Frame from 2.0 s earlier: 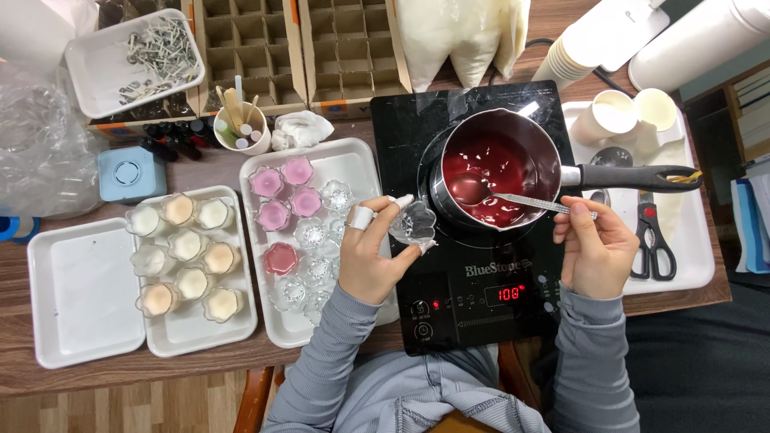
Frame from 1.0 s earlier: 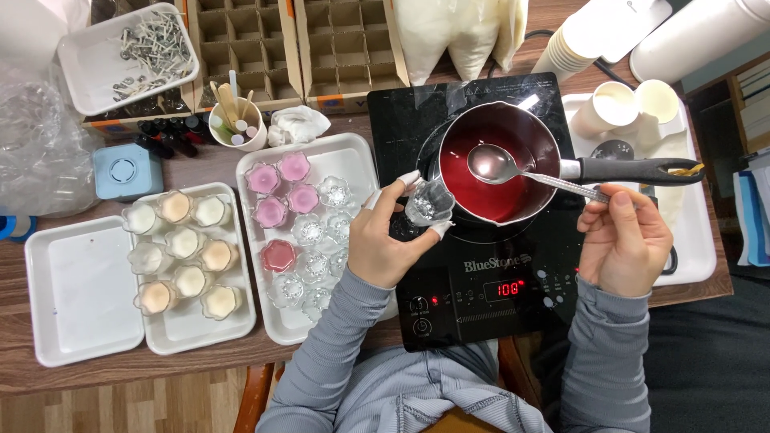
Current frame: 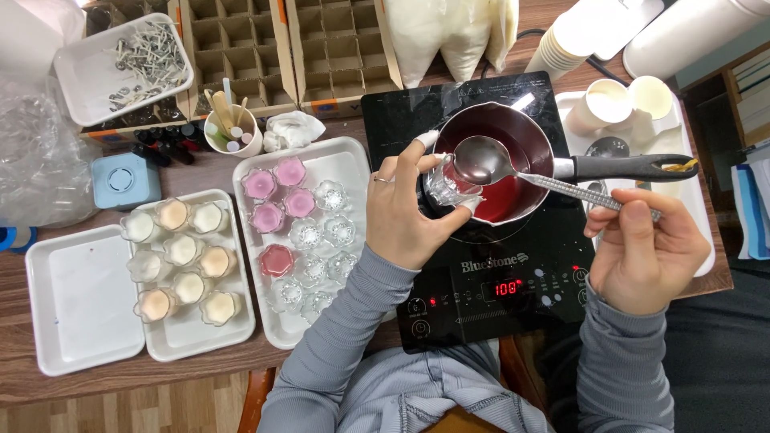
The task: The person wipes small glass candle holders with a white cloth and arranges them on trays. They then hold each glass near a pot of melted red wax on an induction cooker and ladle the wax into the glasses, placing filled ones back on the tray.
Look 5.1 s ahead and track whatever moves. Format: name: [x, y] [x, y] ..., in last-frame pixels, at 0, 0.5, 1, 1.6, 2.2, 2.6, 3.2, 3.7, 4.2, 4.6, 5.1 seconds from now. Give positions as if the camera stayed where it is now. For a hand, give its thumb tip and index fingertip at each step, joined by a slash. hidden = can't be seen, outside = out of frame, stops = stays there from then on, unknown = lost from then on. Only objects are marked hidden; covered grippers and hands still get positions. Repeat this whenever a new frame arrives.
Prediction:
metal spoon: [541, 180] [534, 199] [570, 169] [527, 186] [515, 188] [529, 183] [540, 178] [526, 196] [512, 218] [542, 185] [522, 196]
flower-shaped glass candle holder: [450, 184] [450, 184] [443, 192] [414, 214] [419, 216] [424, 213] [442, 199] [435, 201] [435, 201] [434, 204] [421, 217]
left hand: [470, 204]/[430, 134] [469, 204]/[431, 136] [458, 216]/[415, 145] [422, 236]/[397, 193] [429, 240]/[403, 197] [433, 236]/[409, 192] [454, 222]/[432, 172] [455, 224]/[424, 165] [451, 227]/[417, 163] [446, 230]/[417, 175] [430, 240]/[405, 196]
right hand: [636, 201]/[618, 199] [622, 231]/[617, 223] [664, 197]/[647, 198] [587, 192]/[579, 187] [584, 197]/[573, 192] [606, 196]/[594, 190] [635, 188]/[618, 190] [619, 201]/[600, 203] [590, 243]/[588, 238] [637, 200]/[619, 202] [579, 206]/[572, 200]

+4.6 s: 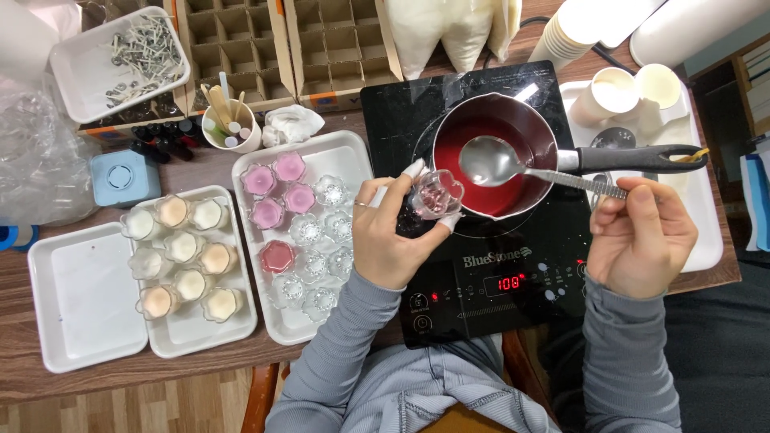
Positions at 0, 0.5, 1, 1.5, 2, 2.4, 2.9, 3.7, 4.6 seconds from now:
metal spoon: [546, 174] [526, 186] [517, 185] [537, 168] [512, 189] [511, 204] [519, 199] [514, 191] [540, 171]
flower-shaped glass candle holder: [436, 195] [423, 208] [422, 208] [430, 201] stops
left hand: [448, 221]/[418, 165] [432, 231]/[406, 188] [433, 231]/[409, 186] [442, 225]/[412, 178] [447, 225]/[405, 165] [445, 223]/[387, 158] [446, 223]/[398, 163] [437, 226]/[410, 182] [442, 227]/[415, 181]
right hand: [644, 188]/[626, 190] [584, 195]/[577, 189] [589, 190]/[578, 185] [625, 177]/[609, 178] [603, 189]/[586, 189] [600, 212]/[586, 210] [619, 205]/[600, 206] [574, 196]/[566, 189] [632, 181]/[616, 181]

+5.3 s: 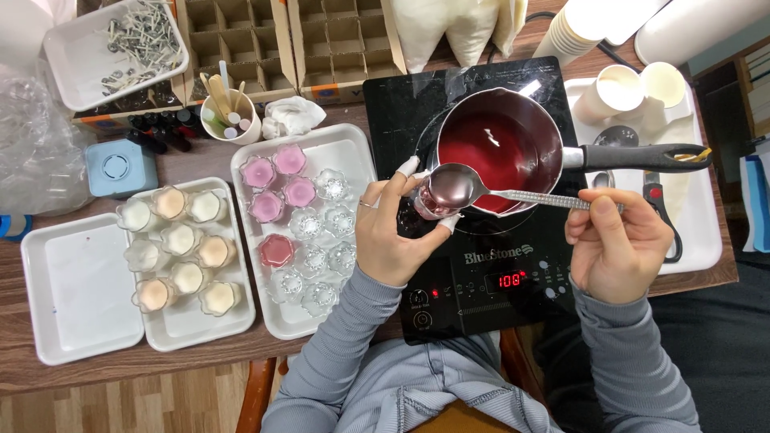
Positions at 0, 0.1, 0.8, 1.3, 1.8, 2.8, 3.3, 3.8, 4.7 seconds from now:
metal spoon: [515, 195] [515, 200] [536, 186] [531, 183] [515, 179] [519, 188] [514, 207] [538, 187] [517, 182]
left hand: [451, 222]/[412, 162] [450, 222]/[411, 162] [448, 221]/[418, 172] [447, 220]/[419, 175] [447, 220]/[419, 176] [451, 222]/[412, 165] [449, 223]/[409, 164] [446, 223]/[410, 165] [442, 221]/[401, 165]
right hand: [604, 199]/[588, 197] [602, 206]/[587, 204] [631, 196]/[612, 198] [586, 193]/[578, 187] [588, 187]/[578, 182] [606, 189]/[589, 190] [598, 219]/[588, 216] [635, 195]/[615, 197] [589, 186]/[579, 181]

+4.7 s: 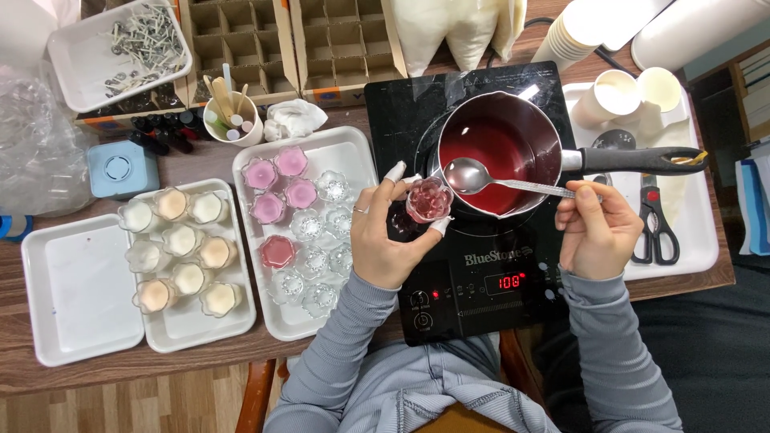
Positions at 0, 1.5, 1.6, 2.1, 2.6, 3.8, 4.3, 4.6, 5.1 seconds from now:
metal spoon: [515, 184] [504, 214] [502, 218] [545, 169] [520, 180] [524, 183] [515, 194] [521, 179] [548, 154]
flower-shaped glass candle holder: [430, 200] [430, 200] [430, 201] [432, 199] [430, 199] [431, 199] [430, 201] [429, 197] [375, 171]
left hand: [441, 222]/[400, 166] [448, 219]/[394, 159] [448, 219]/[394, 159] [445, 222]/[401, 163] [442, 224]/[402, 167] [445, 222]/[407, 164] [448, 222]/[408, 165] [443, 219]/[404, 162] [387, 196]/[346, 143]
right hand: [587, 188]/[577, 184] [583, 231]/[578, 228] [575, 244]/[571, 238] [630, 180]/[617, 179] [578, 188]/[571, 182] [610, 185]/[594, 189] [603, 196]/[588, 197] [610, 179]/[593, 181] [633, 166]/[618, 168]

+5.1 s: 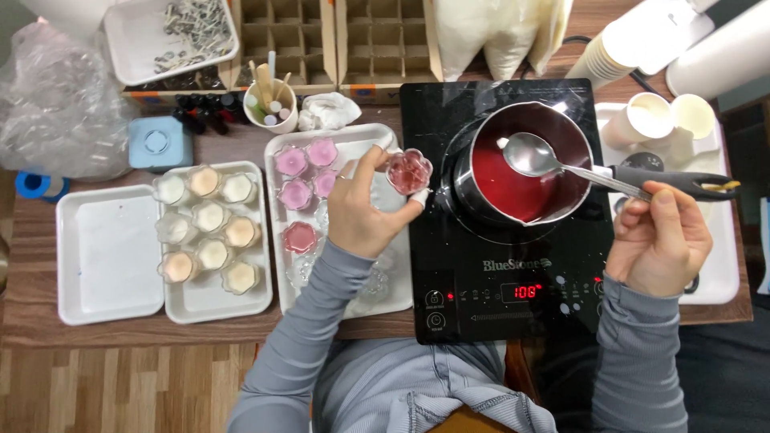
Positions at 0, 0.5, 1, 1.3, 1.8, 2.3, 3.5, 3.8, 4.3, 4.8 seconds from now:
flower-shaped glass candle holder: [409, 172] [352, 137] [346, 136] [352, 136] [359, 136] [365, 136] [354, 139] stops
flower-shaped glass candle holder: [360, 179] [360, 179] [360, 179] [360, 179] [360, 179] [360, 179] [360, 179] [362, 165] [345, 168] [321, 162]
left hand: [417, 198]/[384, 143] [368, 157]/[337, 108] [359, 154]/[337, 118] [363, 154]/[341, 125] [368, 151]/[344, 127] [374, 150]/[347, 126] [376, 191]/[351, 170] [378, 185]/[347, 161] [375, 194]/[349, 160] [347, 188]/[341, 150]

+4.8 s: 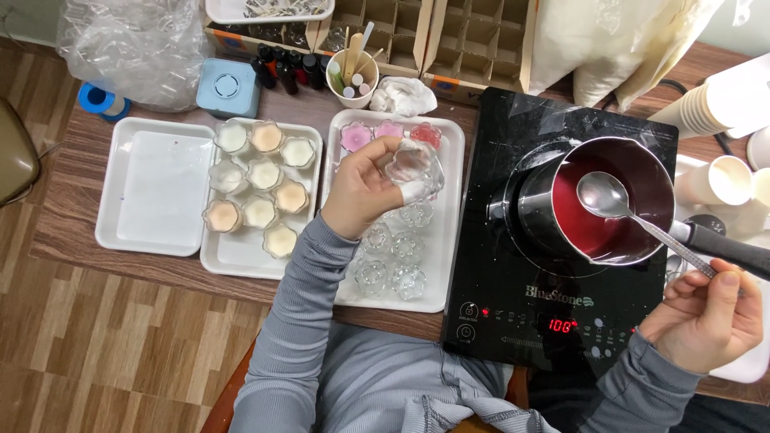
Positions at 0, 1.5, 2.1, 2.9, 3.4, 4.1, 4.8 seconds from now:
metal spoon: [647, 226] [611, 238] [626, 228] [613, 241] [609, 258] [630, 235] [602, 231]
flower-shaped glass candle holder: [413, 165] [541, 220] [546, 223] [555, 223] [552, 222] [550, 219] [541, 218]
left hand: [419, 191]/[420, 150] [517, 245]/[512, 193] [522, 247]/[516, 195] [536, 249]/[527, 197] [534, 247]/[526, 196] [529, 245]/[522, 192] [518, 244]/[511, 191]
right hand: [731, 274]/[713, 270] [672, 266]/[665, 258] [705, 270]/[697, 260] [711, 278]/[693, 273] [695, 302]/[685, 295] [699, 268]/[693, 260] [676, 264]/[667, 255]

